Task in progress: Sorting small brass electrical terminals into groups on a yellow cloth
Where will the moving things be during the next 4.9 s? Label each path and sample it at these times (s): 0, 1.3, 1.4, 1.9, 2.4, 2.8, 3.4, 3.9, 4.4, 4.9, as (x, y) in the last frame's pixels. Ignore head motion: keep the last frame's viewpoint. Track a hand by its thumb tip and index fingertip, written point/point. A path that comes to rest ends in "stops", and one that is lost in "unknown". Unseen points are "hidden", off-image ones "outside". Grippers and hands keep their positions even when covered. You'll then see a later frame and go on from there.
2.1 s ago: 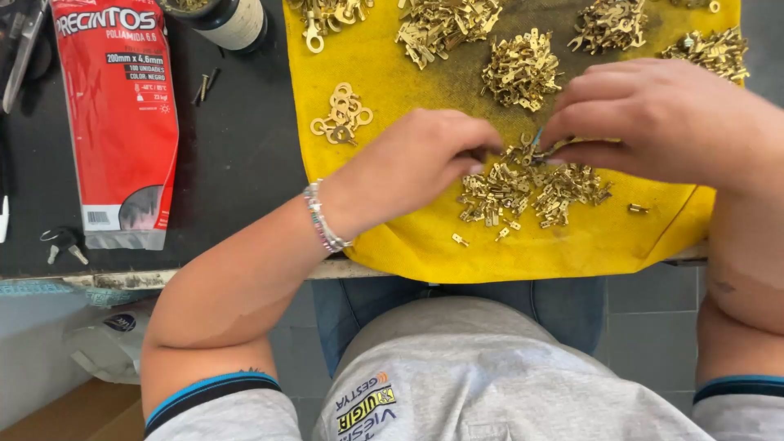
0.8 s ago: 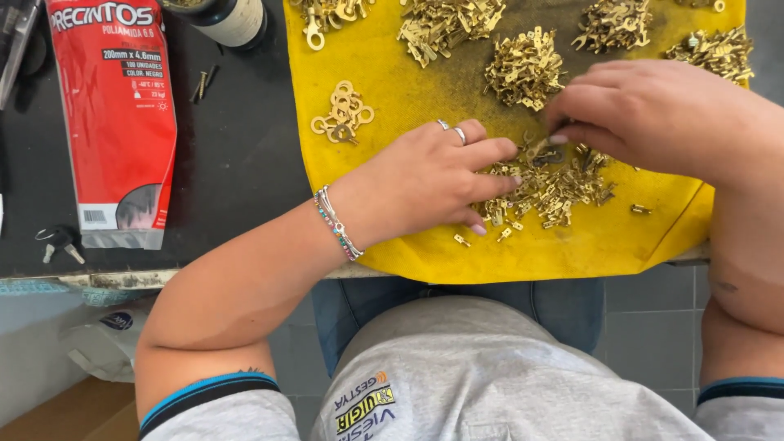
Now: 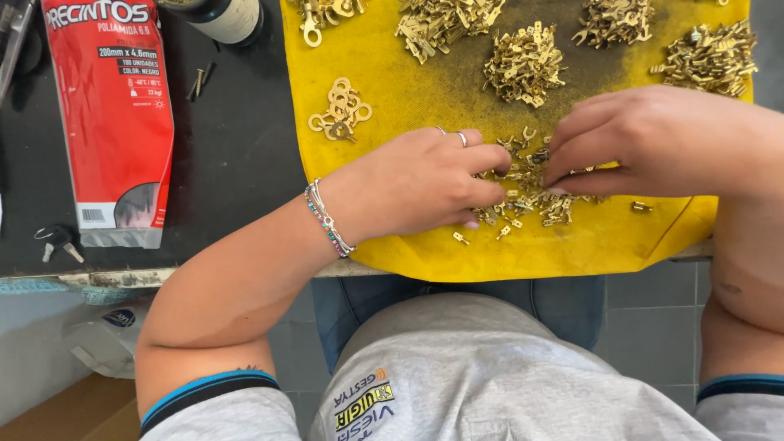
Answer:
tiny brass terminal: hidden hidden hidden hidden hidden (513, 142) (498, 158) hidden hidden hidden
left hand: (473, 229)/(477, 198) (521, 183)/(502, 176) (520, 181)/(501, 174) (521, 188)/(514, 165) (488, 140)/(493, 143) (520, 158)/(519, 133) (490, 161)/(503, 149) (399, 121)/(408, 124) (451, 176)/(443, 145) (465, 176)/(465, 168)
right hand: (564, 197)/(549, 184) (543, 204)/(545, 173) (538, 196)/(549, 171) (558, 163)/(554, 153) (535, 194)/(535, 179) (528, 174)/(557, 156) (529, 154)/(492, 139) (520, 208)/(489, 184) (536, 207)/(521, 191) (528, 211)/(509, 187)

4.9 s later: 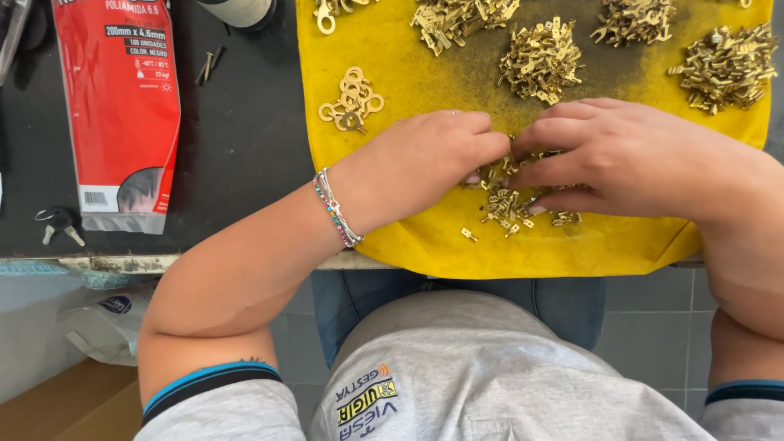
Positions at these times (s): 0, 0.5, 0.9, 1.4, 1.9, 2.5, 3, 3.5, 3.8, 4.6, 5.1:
small bunch of brass terminals: hidden hidden hidden hidden hidden (505, 165) (479, 146) (487, 157) (512, 174) (528, 150) (521, 156)
left hand: (475, 173)/(476, 165) (465, 159)/(475, 164) (454, 188)/(464, 167) (492, 225)/(499, 191) (497, 197)/(507, 185) (523, 184)/(533, 153) (508, 118)/(507, 137) (520, 131)/(505, 156) (520, 165)/(527, 164) (526, 150)/(544, 138) (524, 144)/(535, 141)
right hand: (537, 211)/(518, 186) (549, 204)/(543, 180) (537, 198)/(531, 186) (559, 174)/(554, 154) (542, 186)/(538, 165) (545, 168)/(539, 151) (529, 191)/(532, 173) (529, 176)/(529, 161) (533, 168)/(525, 149) (573, 140)/(550, 133) (741, 55)/(742, 45)

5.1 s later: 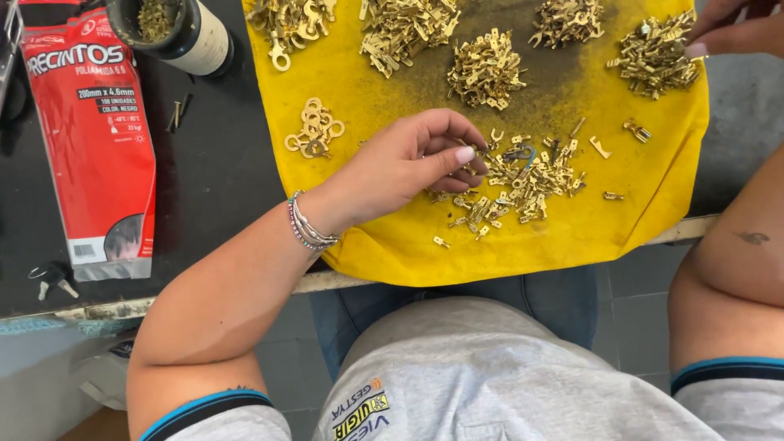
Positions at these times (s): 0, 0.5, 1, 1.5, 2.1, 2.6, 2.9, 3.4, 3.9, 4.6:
small bunch of brass terminals: (470, 165) (471, 157) (442, 163) (445, 164) hidden hidden hidden hidden hidden hidden
left hand: (470, 154)/(483, 150) (460, 129)/(469, 128) (461, 134)/(472, 131) (466, 131)/(476, 128) (460, 123)/(465, 120) (462, 151)/(465, 145) (449, 171)/(463, 156) (435, 213)/(445, 185) (466, 239)/(498, 184) (480, 240)/(488, 191)
right hand: (684, 40)/(683, 31) (492, 174)/(483, 144) (616, 73)/(597, 75) unknown

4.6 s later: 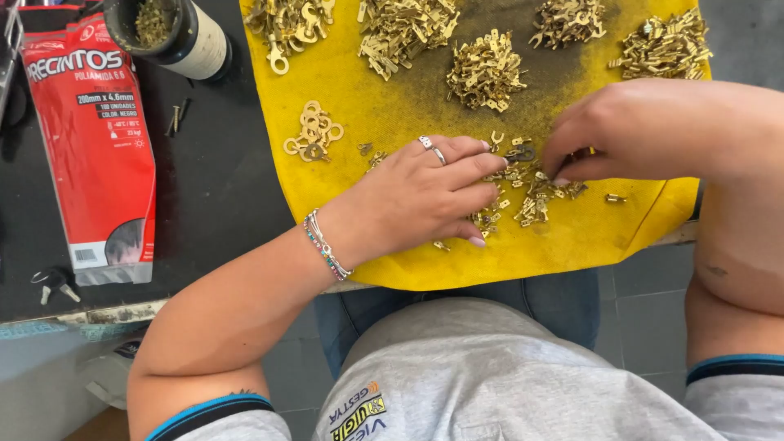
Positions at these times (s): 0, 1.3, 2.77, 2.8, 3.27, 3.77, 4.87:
left hand: (478, 242)/(485, 193) (434, 221)/(447, 208) (435, 192)/(420, 198) (436, 194)/(420, 198) (441, 202)/(431, 196) (449, 197)/(446, 196) (487, 179)/(517, 176)
right hand: (566, 182)/(554, 181) (541, 200)/(527, 189) (453, 229)/(459, 214) (455, 229)/(458, 216) (543, 168)/(527, 155) unknown

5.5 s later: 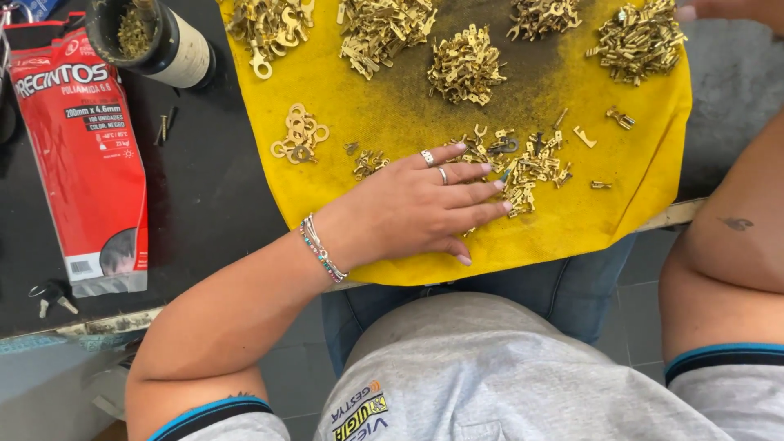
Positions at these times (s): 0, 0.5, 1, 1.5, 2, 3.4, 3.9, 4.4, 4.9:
terminal with blue-green sleeve: (503, 176) (481, 194) stops
small brass fork terminal: hidden hidden hidden hidden hidden hidden (452, 153) (472, 94) hidden
left hand: (468, 260)/(503, 205) (453, 165)/(449, 177) (445, 187)/(445, 184) (450, 233)/(462, 204) (437, 171)/(431, 182) (430, 208)/(425, 173) (454, 166)/(433, 149) (349, 59)/(332, 65) (422, 133)/(425, 140)
right hand: (603, 74)/(594, 57) (511, 184)/(502, 176) (531, 196)/(527, 192) (513, 184)/(504, 173) (505, 201)/(499, 193) (503, 116)/(497, 112) (467, 152)/(460, 144) (485, 107)/(477, 83) (518, 172)/(504, 162)

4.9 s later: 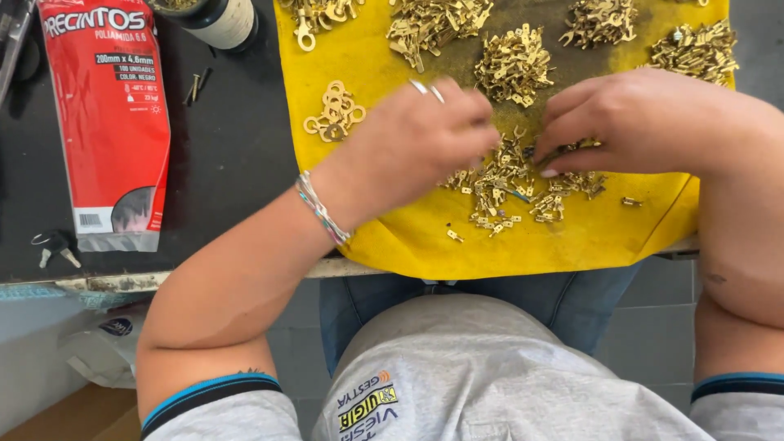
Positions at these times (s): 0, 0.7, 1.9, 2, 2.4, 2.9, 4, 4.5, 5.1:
left hand: (467, 125)/(470, 132) (479, 166)/(491, 161) (479, 175)/(487, 186) (477, 171)/(490, 178) (465, 216)/(487, 178) (466, 211)/(496, 174) (462, 191)/(490, 165) (462, 196)/(488, 168) (468, 211)/(497, 176)
right hand: (553, 178)/(538, 166) (540, 170)/(531, 161) (716, 39)/(713, 30) (715, 41)/(715, 30) (609, 173)/(586, 158) (558, 192)/(542, 178) (662, 79)/(649, 66) (610, 164)/(580, 144) (581, 161)/(568, 157)

